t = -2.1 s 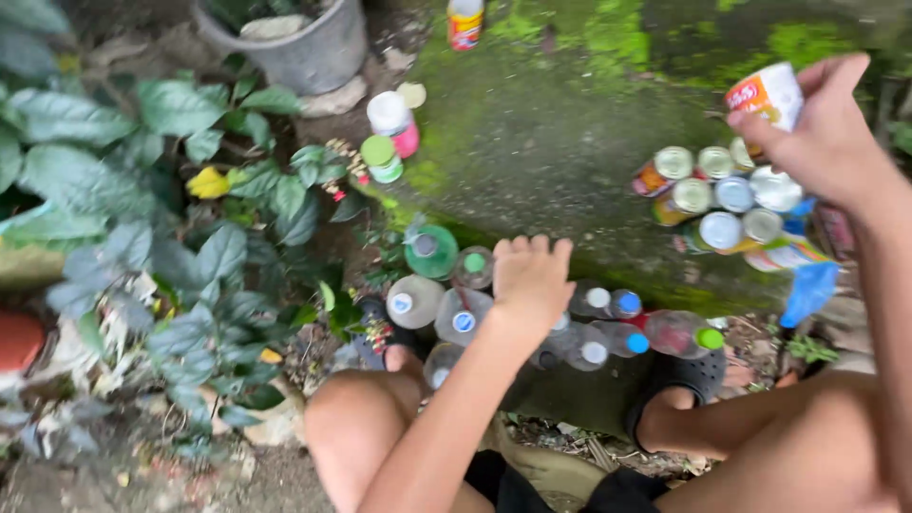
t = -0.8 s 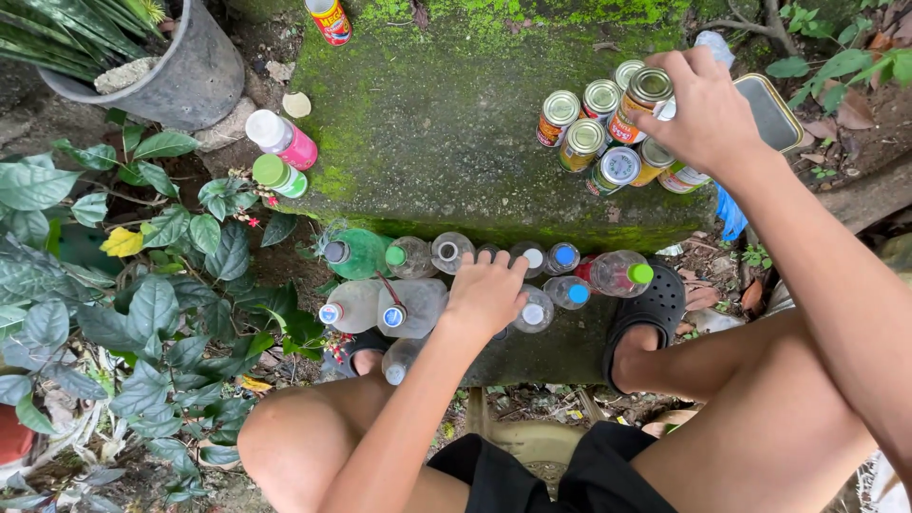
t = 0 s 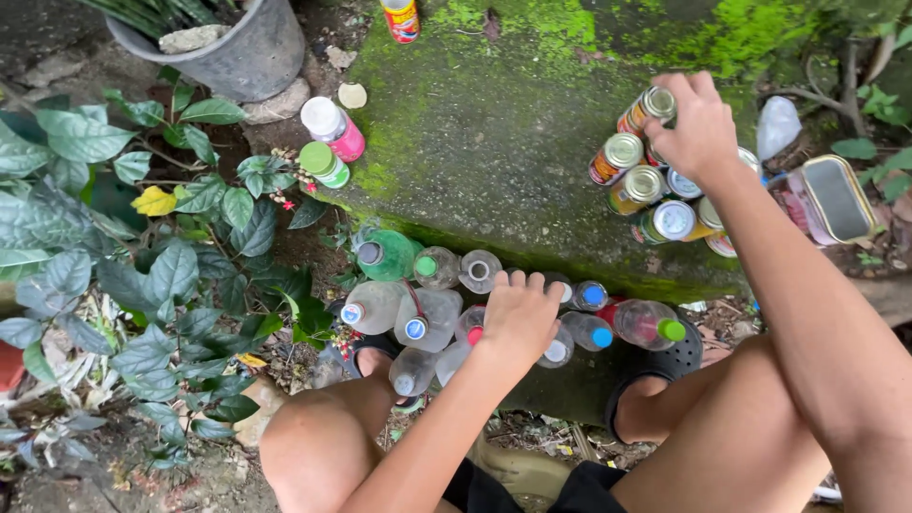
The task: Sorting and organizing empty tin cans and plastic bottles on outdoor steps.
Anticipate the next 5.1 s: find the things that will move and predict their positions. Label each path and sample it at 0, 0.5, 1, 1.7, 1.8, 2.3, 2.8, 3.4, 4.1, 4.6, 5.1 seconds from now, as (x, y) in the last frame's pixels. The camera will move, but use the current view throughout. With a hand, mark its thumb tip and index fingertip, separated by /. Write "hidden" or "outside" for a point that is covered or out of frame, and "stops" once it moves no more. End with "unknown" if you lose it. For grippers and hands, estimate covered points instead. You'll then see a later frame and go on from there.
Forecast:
small tin can with orange-red label: (646, 111) (621, 118) (619, 119) (624, 113) (618, 113) (640, 107) (632, 117) (642, 119) (661, 121) stops
red-label plastic bottle with lime green cap: (643, 323) (643, 323) (643, 323) (643, 323) (643, 323) (643, 323) (643, 323) (643, 323) (654, 319) (667, 316) (645, 308)
left hand: (555, 326)/(550, 293) (543, 321)/(539, 286) (536, 323)/(533, 283) (537, 330)/(531, 286) (538, 328)/(531, 286) (532, 320)/(515, 284) (531, 318)/(518, 281) (533, 308)/(519, 271) (523, 310)/(517, 273) (543, 310)/(536, 275) (662, 325)/(648, 238)
right hand: (646, 124)/(658, 84) (594, 162)/(634, 89) (607, 175)/(613, 128) (600, 176)/(601, 141) (594, 171)/(598, 121) (629, 111)/(649, 87) (613, 126)/(644, 93) (595, 137)/(619, 95) (676, 321)/(657, 278) (684, 328)/(684, 280) (649, 289)/(658, 252)

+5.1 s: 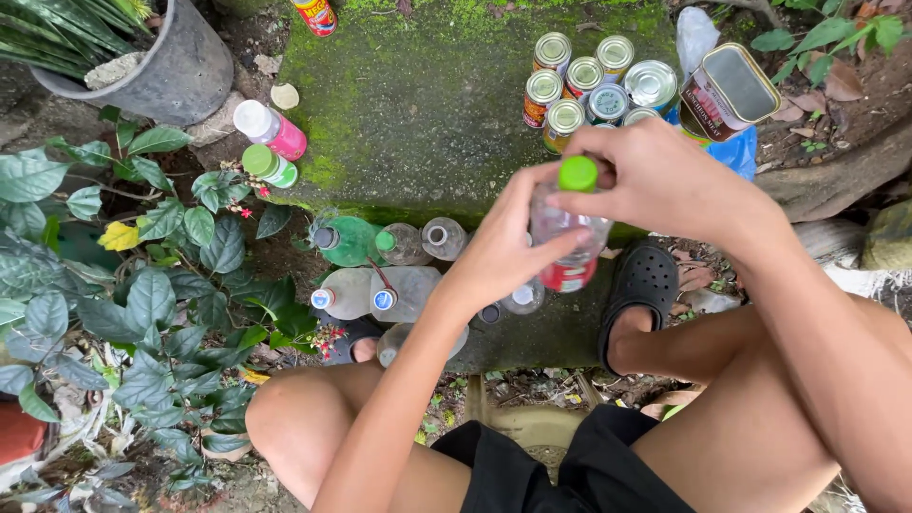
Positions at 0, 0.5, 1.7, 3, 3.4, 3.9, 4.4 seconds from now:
red-label plastic bottle with lime green cap: (569, 228) (436, 135) (287, 122) (317, 75) (317, 65) (306, 45) (303, 47)
left hand: (584, 239)/(560, 163) (435, 115)/(398, 80) (266, 101)/(227, 84) (298, 72)/(262, 41) (300, 58)/(260, 37) (301, 52)/outside (321, 59)/outside
right hand: (565, 208)/(571, 173) (525, 158)/(525, 107) (540, 170)/(541, 151) (580, 166)/(583, 145) (578, 167)/(582, 145) (568, 170)/(571, 146) (541, 173)/(545, 150)

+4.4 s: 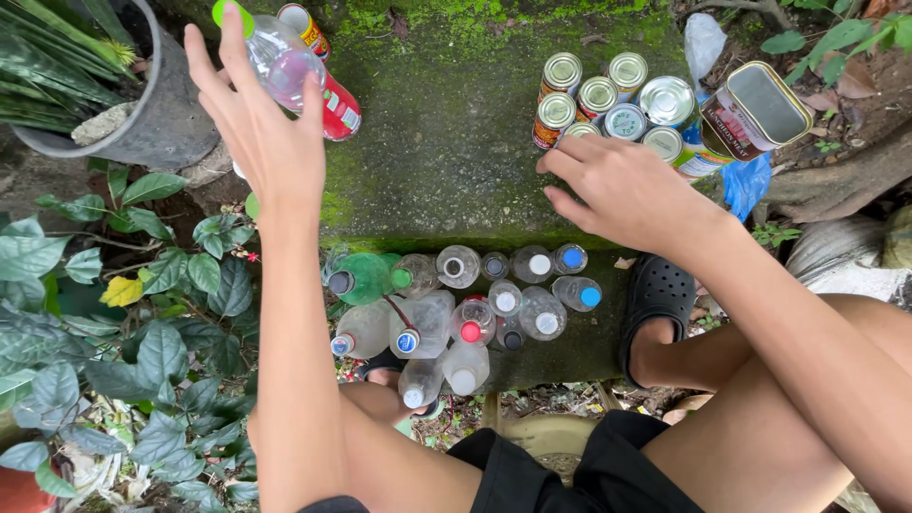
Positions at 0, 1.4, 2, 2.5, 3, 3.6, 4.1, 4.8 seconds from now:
red-label plastic bottle with lime green cap: (292, 74) (305, 60) stops
red-label plastic bottle with red cap: (473, 322) (448, 307) (315, 75) (326, 72) (349, 91) stops
left hand: (312, 90)/(231, 21) (192, 185)/(197, 179) (222, 195)/(219, 197) (219, 200)/(214, 203) (230, 196)/(225, 197) (289, 237)/(277, 232) (374, 284)/(363, 280) (472, 322)/(468, 302)
right hand: (552, 194)/(554, 169) (450, 284)/(463, 248) (322, 14)/outside outside (352, 33)/outside (451, 345)/(452, 334) (507, 385)/(495, 376) (518, 397)/(491, 385)

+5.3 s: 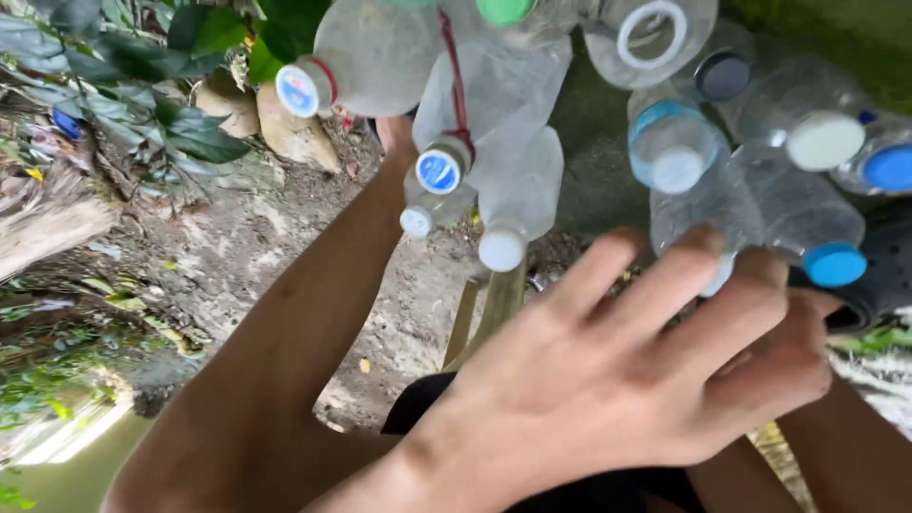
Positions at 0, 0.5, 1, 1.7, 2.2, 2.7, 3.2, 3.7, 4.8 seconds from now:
left hand: (717, 361)/(756, 346) (625, 318)/(647, 290) (792, 301)/(865, 122) unknown
right hand: (563, 343)/(547, 317) (565, 333)/(556, 315) (555, 371)/(556, 353) outside/(636, 472) unknown

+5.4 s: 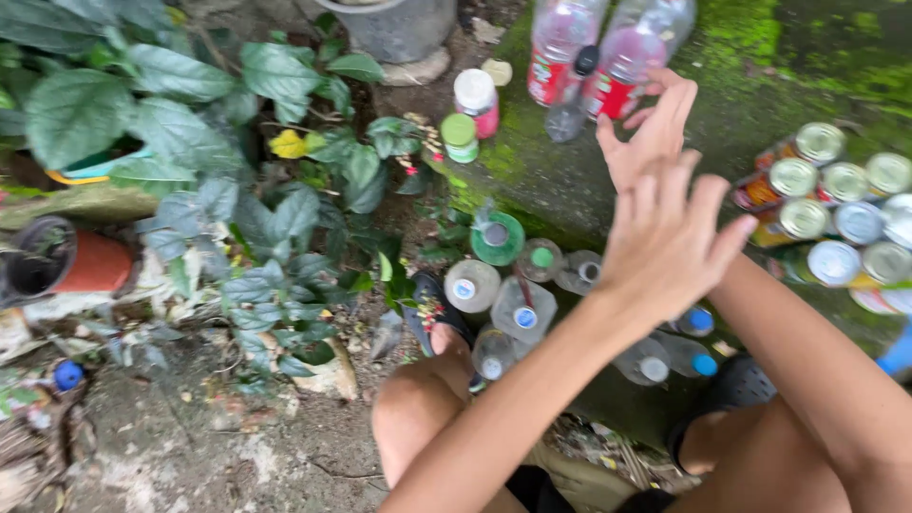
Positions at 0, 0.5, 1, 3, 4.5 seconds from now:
clear ribbed bottle with white cap: (643, 362) (643, 362) (643, 348) (750, 222) outside
left hand: (751, 227)/(713, 184) (638, 279)/(647, 231) (616, 346)/(631, 306) (784, 239)/(784, 187) (828, 354)/(866, 322)
right hand: (600, 120)/(652, 70) (720, 274)/(724, 240) (652, 363)/(634, 335) (748, 209)/(759, 196) (839, 367)/(831, 365)

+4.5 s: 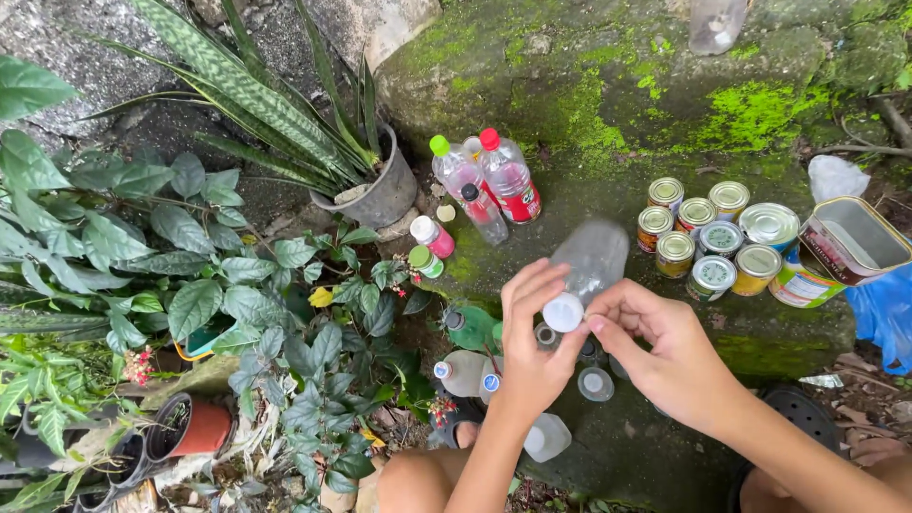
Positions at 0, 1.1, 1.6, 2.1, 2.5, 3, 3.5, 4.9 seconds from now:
clear ribbed bottle with white cap: (586, 266) (572, 349) (589, 363) (604, 394) (570, 376) (522, 343) (517, 346) (527, 346)
left hand: (588, 320)/(562, 285) (593, 331)/(572, 300) (585, 319)/(583, 296) (574, 312)/(584, 298) (611, 348)/(592, 295) (609, 335)/(595, 292) (607, 342)/(591, 300) (612, 342)/(591, 288)
right hand: (594, 325)/(591, 326) (590, 333)/(594, 324) (596, 320)/(602, 314) (593, 311)/(604, 307) (625, 306)/(622, 296) (611, 316)/(621, 295) (622, 331)/(607, 309) (614, 325)/(612, 288)

